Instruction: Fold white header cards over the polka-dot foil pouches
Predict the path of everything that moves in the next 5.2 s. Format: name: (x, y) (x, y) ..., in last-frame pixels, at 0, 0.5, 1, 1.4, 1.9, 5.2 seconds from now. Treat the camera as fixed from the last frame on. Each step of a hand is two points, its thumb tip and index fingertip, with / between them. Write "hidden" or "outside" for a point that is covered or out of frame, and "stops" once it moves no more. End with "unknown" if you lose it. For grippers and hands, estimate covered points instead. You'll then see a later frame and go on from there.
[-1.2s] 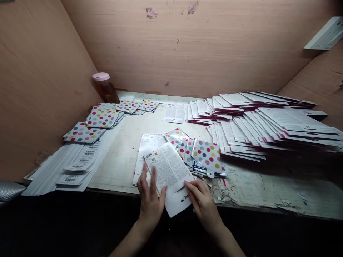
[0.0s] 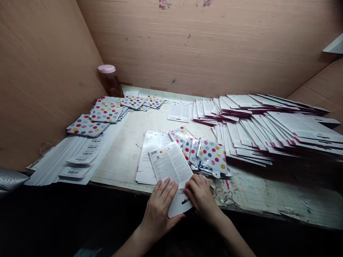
white printed card sleeve: (171, 176) (170, 173) (167, 170) (168, 151) (144, 148) (180, 110)
white printed card sleeve: (150, 152) (150, 152) (150, 152) (150, 152) hidden (165, 182)
left hand: (182, 213)/(178, 185) (165, 211)/(169, 200) (157, 203)/(167, 195) (150, 170)/(136, 153) (132, 152)/(131, 152) (157, 184)/(151, 166)
right hand: (185, 187)/(185, 189) (186, 211)/(180, 204) (176, 196)/(172, 185) (185, 156)/(175, 145) (168, 152)/(163, 150) (179, 191)/(177, 192)

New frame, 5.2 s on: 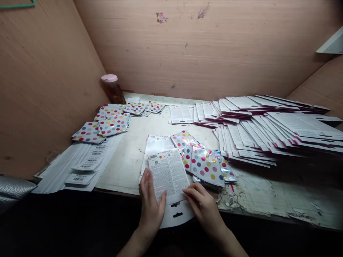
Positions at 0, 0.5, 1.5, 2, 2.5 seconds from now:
white printed card sleeve: (169, 186) (170, 185) (172, 186) (169, 175) (167, 169)
left hand: (161, 188)/(155, 171) (172, 234)/(171, 195) (173, 232)/(172, 195) (159, 203)/(166, 198) (152, 194)/(148, 167)
right hand: (184, 195)/(182, 197) (184, 196)/(182, 201) (184, 242)/(186, 248) (182, 197)/(176, 195) (182, 175)/(171, 163)

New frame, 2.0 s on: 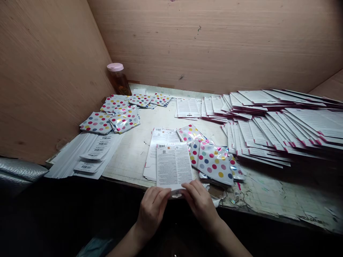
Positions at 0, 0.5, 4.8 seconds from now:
white printed card sleeve: (174, 168) (173, 162) (187, 107)
white printed card sleeve: (156, 145) (156, 145) (176, 179)
left hand: (163, 195)/(171, 191) (158, 187)/(154, 160) unknown
right hand: (186, 192)/(181, 189) (189, 170)/(178, 157) (196, 189)/(191, 188)

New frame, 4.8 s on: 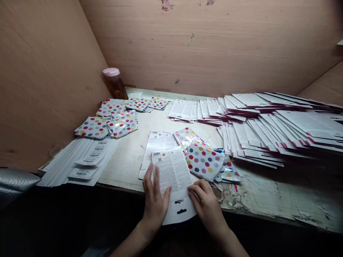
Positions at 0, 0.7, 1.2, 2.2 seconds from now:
white printed card sleeve: (173, 183) (172, 183) (170, 174) (181, 105)
white printed card sleeve: (158, 146) (158, 146) (158, 146) (160, 153)
right hand: (193, 193)/(188, 192) (186, 197)/(185, 202) (185, 199)/(182, 202) (173, 119)/(174, 112)

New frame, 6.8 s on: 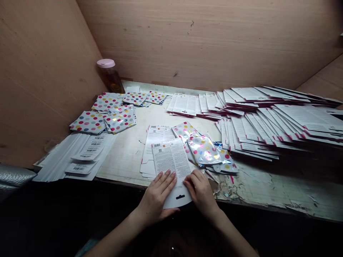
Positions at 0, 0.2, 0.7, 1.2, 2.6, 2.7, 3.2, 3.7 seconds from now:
white printed card sleeve: (173, 171) (172, 171) (172, 171) (172, 169) (188, 102) stops
white printed card sleeve: (155, 141) (155, 141) (155, 141) (155, 141) (142, 140) (144, 143) (149, 167) (132, 163)
left hand: (179, 210)/(179, 178) (179, 212)/(178, 179) (179, 210)/(178, 179) (173, 207)/(174, 197) (137, 150)/(137, 144) (144, 159)/(141, 151) unknown
right hand: (186, 179)/(186, 184) (187, 182)/(187, 187) (184, 178)/(184, 182) (190, 203)/(184, 199) (175, 155)/(168, 153) (178, 164)/(171, 159) (191, 179)/(183, 171) (195, 164)/(200, 149)

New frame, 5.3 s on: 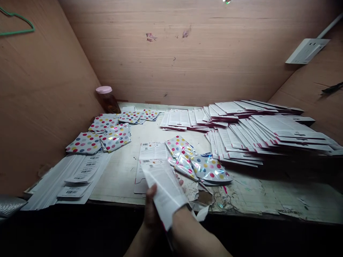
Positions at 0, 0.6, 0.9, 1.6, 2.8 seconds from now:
white printed card sleeve: (163, 191) (171, 186) (171, 188) (172, 185) (172, 178)
left hand: (158, 182)/(173, 176) (177, 231)/(175, 196) (167, 218)/(171, 214) (177, 234)/(172, 210) (163, 206)/(168, 199)
right hand: (160, 227)/(161, 206) (186, 196)/(184, 198) (185, 205)/(180, 202) (188, 203)/(182, 201) (184, 198)/(180, 197)

